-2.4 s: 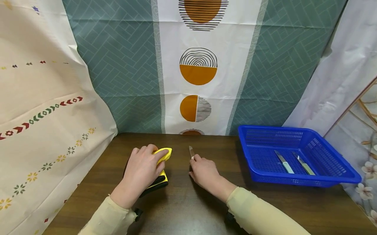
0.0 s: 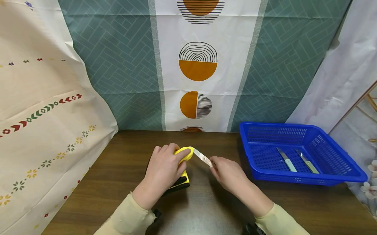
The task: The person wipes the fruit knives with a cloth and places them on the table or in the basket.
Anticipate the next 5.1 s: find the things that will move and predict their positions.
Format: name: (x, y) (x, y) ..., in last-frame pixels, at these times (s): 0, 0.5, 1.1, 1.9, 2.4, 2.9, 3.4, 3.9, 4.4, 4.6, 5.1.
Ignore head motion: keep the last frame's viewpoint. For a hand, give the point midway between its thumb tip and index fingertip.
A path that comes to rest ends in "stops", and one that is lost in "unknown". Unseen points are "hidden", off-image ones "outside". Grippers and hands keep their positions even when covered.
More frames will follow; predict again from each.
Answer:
yellow cloth with black edging: (180, 170) (185, 170) (189, 173) (185, 170) (181, 167) (176, 164) (173, 162) (182, 167) (188, 173) (189, 172) (186, 171)
left hand: (184, 157) (189, 158) (193, 161) (189, 158) (184, 155) (180, 152) (177, 149) (185, 155) (192, 161) (193, 161) (189, 159)

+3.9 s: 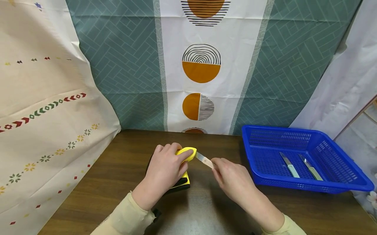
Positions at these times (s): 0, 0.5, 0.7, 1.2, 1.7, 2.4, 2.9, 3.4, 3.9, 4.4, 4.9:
yellow cloth with black edging: (183, 169) (189, 175) (189, 175) (187, 173) (183, 171) (177, 167) (175, 165) stops
left hand: (186, 157) (193, 163) (194, 164) (190, 161) (187, 159) (182, 154) (178, 152) (175, 150) stops

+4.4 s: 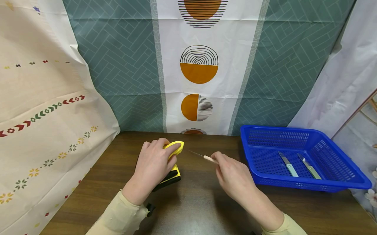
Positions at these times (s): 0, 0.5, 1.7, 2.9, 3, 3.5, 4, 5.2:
yellow cloth with black edging: (171, 163) (172, 163) (186, 172) (184, 171) (183, 171) (178, 168) (176, 166) (181, 169)
left hand: (174, 150) (175, 150) (190, 160) (188, 160) (187, 159) (182, 156) (179, 154) (186, 157)

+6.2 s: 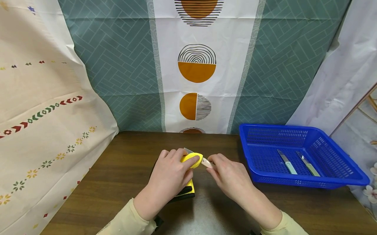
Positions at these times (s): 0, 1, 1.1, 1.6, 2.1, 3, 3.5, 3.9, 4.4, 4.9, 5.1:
yellow cloth with black edging: (188, 175) (175, 166) (175, 166) (172, 164) (170, 163) (170, 162) (171, 162) (172, 163) (173, 163) (177, 164) (178, 164)
fruit knife with pale pink handle: (204, 161) (203, 160) (202, 160) (202, 160) (205, 156) (214, 152) (232, 148) (244, 145) (256, 142) (263, 143) (265, 144)
left hand: (192, 163) (180, 154) (179, 153) (175, 151) (173, 149) (172, 148) (173, 148) (174, 148) (176, 149) (180, 149) (182, 151)
right hand: (206, 167) (206, 167) (206, 166) (206, 167) (208, 163) (218, 159) (238, 154) (249, 153) (259, 152) (265, 151) (266, 154)

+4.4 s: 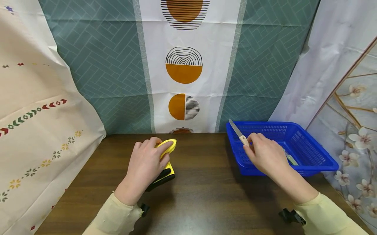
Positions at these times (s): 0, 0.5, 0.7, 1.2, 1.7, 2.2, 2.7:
yellow cloth with black edging: (165, 162) (168, 162) (170, 163) (168, 165) (167, 170) (163, 174) (163, 174)
fruit knife with pale pink handle: (242, 138) (249, 138) (250, 140) (247, 145) (246, 150) (245, 154) (244, 156)
left hand: (167, 148) (171, 149) (173, 150) (173, 152) (170, 154) (171, 160) (171, 161)
right hand: (245, 147) (250, 146) (252, 148) (249, 155) (248, 158) (248, 161) (245, 162)

